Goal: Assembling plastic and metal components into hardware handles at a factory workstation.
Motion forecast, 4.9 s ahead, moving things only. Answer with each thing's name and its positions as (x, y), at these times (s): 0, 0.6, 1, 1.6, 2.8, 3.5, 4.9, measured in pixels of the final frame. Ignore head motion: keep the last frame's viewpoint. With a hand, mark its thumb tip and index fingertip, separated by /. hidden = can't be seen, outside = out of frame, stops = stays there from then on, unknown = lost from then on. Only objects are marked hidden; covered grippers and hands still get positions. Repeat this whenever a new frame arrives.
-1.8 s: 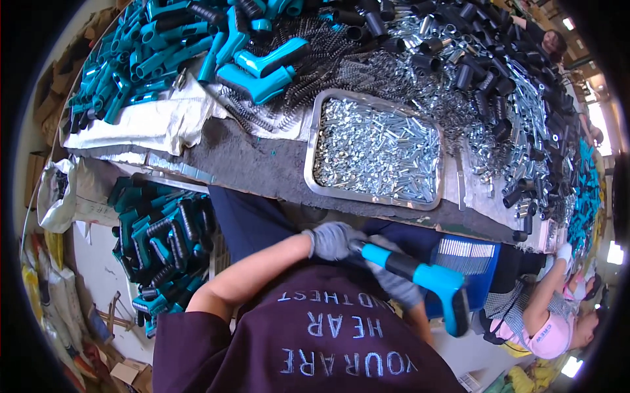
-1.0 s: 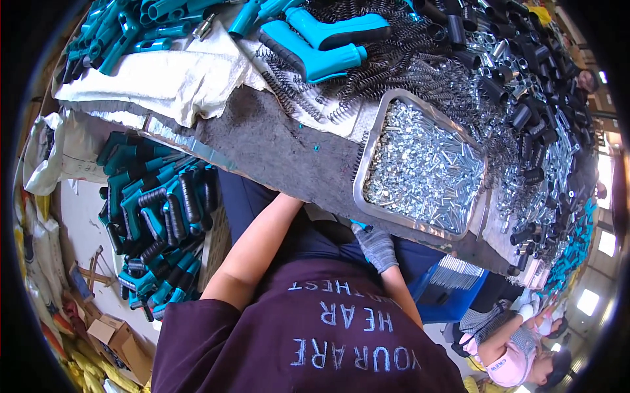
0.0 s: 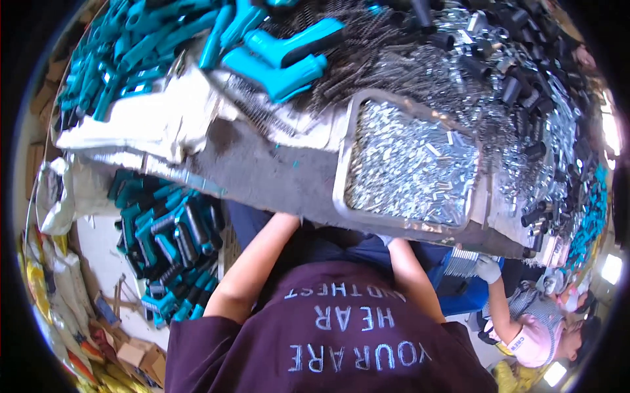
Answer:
assembled teal and black pistol-grip tool: hidden hidden hidden (342, 240) (138, 238) hidden hidden
right hand: (377, 206)/(366, 193) (376, 255)/(377, 239) (362, 247)/(365, 232) (338, 221)/(335, 206) (364, 223)/(358, 215) (492, 267)/(458, 251) (558, 135)/(559, 131)

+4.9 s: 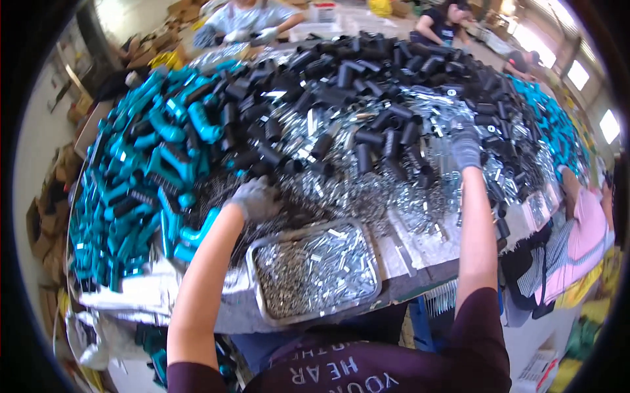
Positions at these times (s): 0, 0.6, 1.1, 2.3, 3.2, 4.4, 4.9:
wide silver metal sleeve: hidden (269, 229) (257, 265) (238, 301) (276, 287) (311, 179) (326, 175)
narrow slotted metal barrel: hidden (345, 253) (305, 275) (240, 299) (291, 272) (329, 153) (344, 168)
left hand: (277, 207)/(268, 200) (259, 224)/(267, 207) (242, 264)/(253, 250) (267, 313)/(261, 290) (282, 297)/(276, 287) (328, 198)/(315, 181) (328, 184)/(324, 170)
right hand: (447, 126)/(447, 122) (361, 243)/(353, 233) (315, 276)/(315, 262) (300, 295)/(265, 277) (395, 218)/(398, 216) (374, 253)/(383, 237) (378, 258)/(370, 250)

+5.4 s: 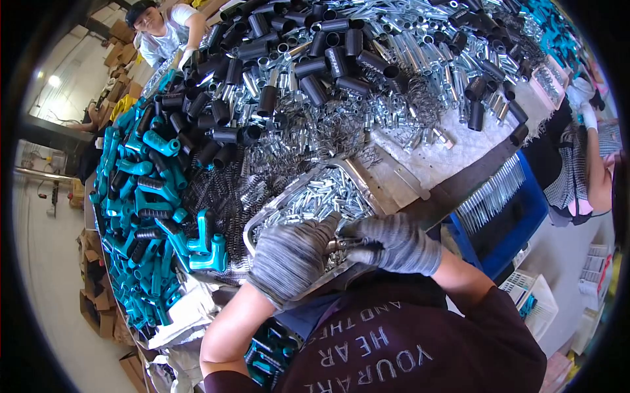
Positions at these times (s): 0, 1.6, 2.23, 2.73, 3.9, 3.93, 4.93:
wide silver metal sleeve: (330, 246) (285, 267) (281, 272) (267, 286) (273, 282) (272, 283) (280, 281)
narrow slotted metal barrel: (348, 243) hidden (287, 247) (277, 265) stops
long silver metal pin: hidden (412, 218) (341, 215) (341, 206) (332, 216) stops
left hand: (328, 248)/(334, 218) (283, 278)/(283, 267) (293, 277)/(286, 270) (270, 287)/(272, 281) (269, 291)/(276, 275) (268, 292)/(275, 272) (278, 296)/(285, 263)
right hand: (352, 254)/(346, 232) (406, 213)/(410, 210) (291, 236)/(296, 235) (308, 195)/(312, 189) (275, 255)/(284, 244) (274, 254)/(282, 244) (264, 246)/(276, 242)

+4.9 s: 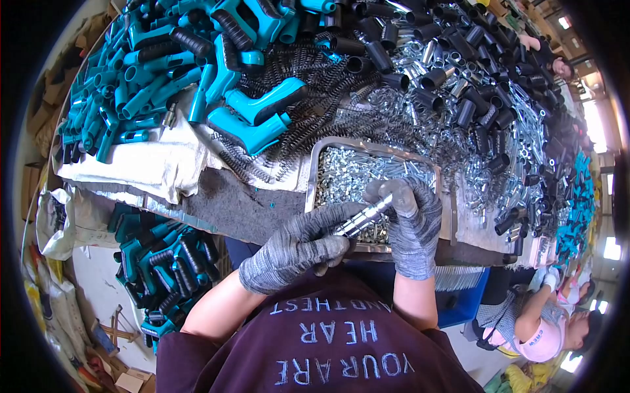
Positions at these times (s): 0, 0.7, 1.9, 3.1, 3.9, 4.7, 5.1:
wide silver metal sleeve: (349, 227) (354, 221) (248, 169) (361, 220) (338, 210) (343, 218) (347, 218)
narrow slotted metal barrel: (372, 211) (371, 211) hidden hidden (358, 203) (364, 211) (371, 210)
long silver metal pin: (387, 200) (409, 193) (465, 247) stops
long silver metal pin: hidden hidden hidden (441, 236) hidden (402, 202) (397, 204)
left hand: (349, 242)/(360, 211) (353, 240)/(359, 211) (229, 174)/(238, 178) (378, 242)/(359, 217) (331, 220)/(328, 231) (335, 221)/(328, 239) (335, 218)/(325, 245)
right hand: (401, 190)/(378, 188) (444, 177)/(420, 178) (456, 279)/(455, 278) (458, 230)/(448, 226) (478, 197)/(463, 187) (445, 189)/(435, 182) (398, 203)/(390, 194)

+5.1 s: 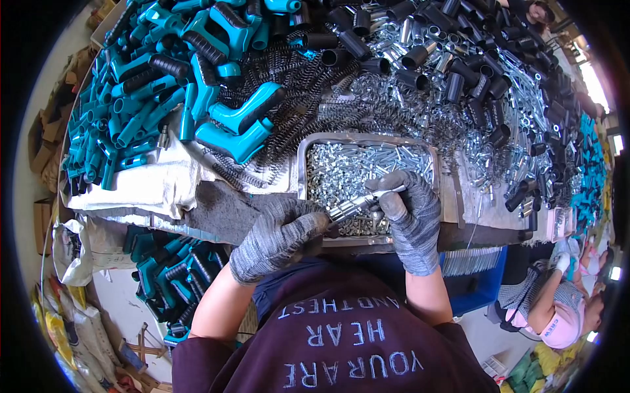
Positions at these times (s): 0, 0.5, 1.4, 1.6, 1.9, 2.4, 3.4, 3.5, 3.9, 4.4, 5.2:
wide silver metal sleeve: (337, 213) (330, 210) (315, 218) (334, 214) (329, 212) (303, 199) hidden hidden hidden hidden (341, 235)
narrow slotted metal barrel: (360, 202) (353, 199) (348, 206) (353, 204) (353, 199) (320, 186) hidden hidden hidden hidden (366, 234)
long silver metal pin: (386, 193) (384, 190) (380, 192) (371, 195) (369, 192) (332, 178) hidden hidden hidden hidden hidden
straight teal slotted plastic housing: (188, 112) (188, 112) (188, 112) (188, 112) (188, 112) (188, 112) (188, 112) (188, 112) (186, 122) (305, 29) (412, 232)
left hand: (324, 215)/(319, 242) (318, 216)/(316, 227) (316, 222)/(312, 214) (319, 220)/(324, 228) (320, 219)/(322, 231) (292, 212)/(297, 216) (275, 205)/(277, 201) (274, 205)/(276, 203) (270, 205)/(275, 200) (275, 201)/(279, 206) (341, 244)/(336, 234)
right hand: (385, 191)/(379, 183) (379, 191)/(376, 182) (375, 193)/(365, 190) (370, 197)/(357, 178) (379, 181)/(354, 167) (394, 134)/(375, 120) (195, 107)/(194, 97) (191, 111)/(188, 104) (187, 114)/(184, 102) (295, 21)/(281, 27) (422, 243)/(416, 218)

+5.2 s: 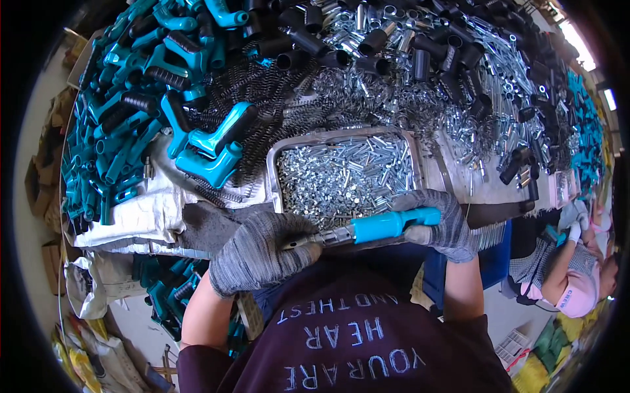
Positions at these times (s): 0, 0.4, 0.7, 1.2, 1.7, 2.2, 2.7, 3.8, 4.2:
wide silver metal sleeve: (317, 239) (323, 242) (318, 241) hidden hidden hidden hidden (308, 219) (384, 201)
straight teal slotted plastic housing: (394, 224) (366, 227) (358, 224) (350, 218) (337, 223) (309, 190) (314, 187) (351, 176) (422, 160)
left hand: (316, 248)/(313, 238) (322, 218)/(329, 219) (316, 217)/(323, 223) (316, 208)/(315, 221) (340, 231)/(339, 219) (305, 215)/(302, 196) (314, 211)/(310, 191) (344, 213)/(334, 176) (345, 196)/(343, 184)
right hand: (405, 235)/(398, 209) (404, 196)/(382, 208) (392, 184)/(370, 204) (384, 179)/(366, 198) (362, 181)/(342, 203) (359, 183)/(355, 170) (359, 187)/(360, 181) (353, 186)/(330, 171) (442, 157)/(412, 143)

